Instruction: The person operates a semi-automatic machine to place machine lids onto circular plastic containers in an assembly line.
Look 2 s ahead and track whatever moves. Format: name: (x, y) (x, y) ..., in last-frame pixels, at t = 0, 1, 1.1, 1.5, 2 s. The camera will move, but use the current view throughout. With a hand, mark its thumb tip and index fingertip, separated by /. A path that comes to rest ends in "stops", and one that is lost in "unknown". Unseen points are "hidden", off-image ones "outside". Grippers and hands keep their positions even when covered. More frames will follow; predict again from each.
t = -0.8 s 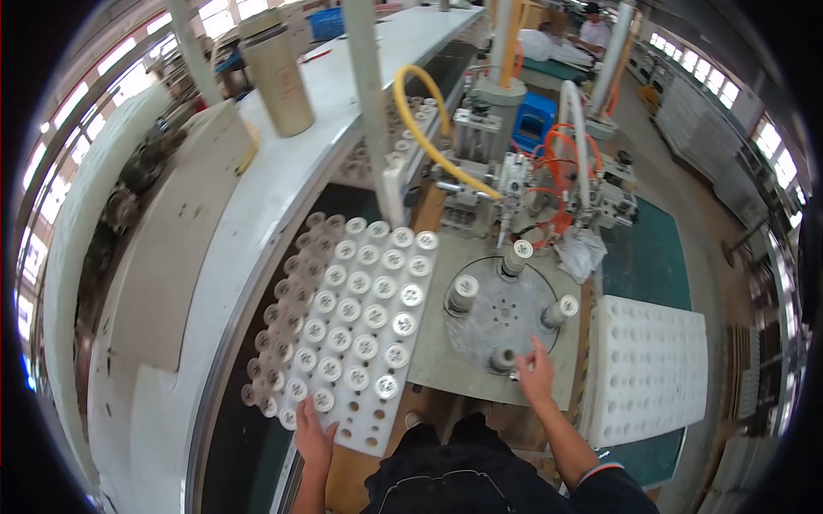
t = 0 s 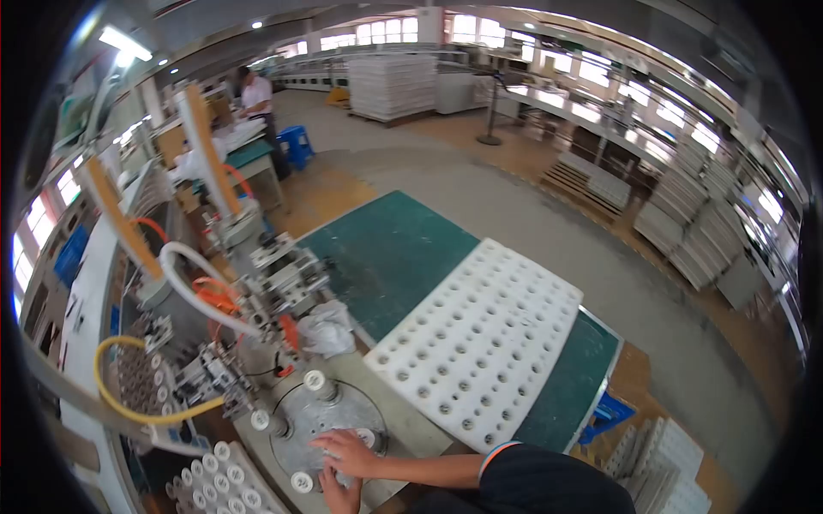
white round plastic container: (302, 482) (367, 452) (362, 483) outside hidden
white round plastic container: (315, 382) (314, 382) (312, 384) (305, 446) outside
left hand: (359, 473)/(339, 457) (368, 470)/(343, 452) (365, 497)/(336, 487) outside outside
right hand: (327, 461)/(311, 443) (326, 394)/(316, 364) (323, 393)/(312, 368) (319, 446)/(310, 423) outside

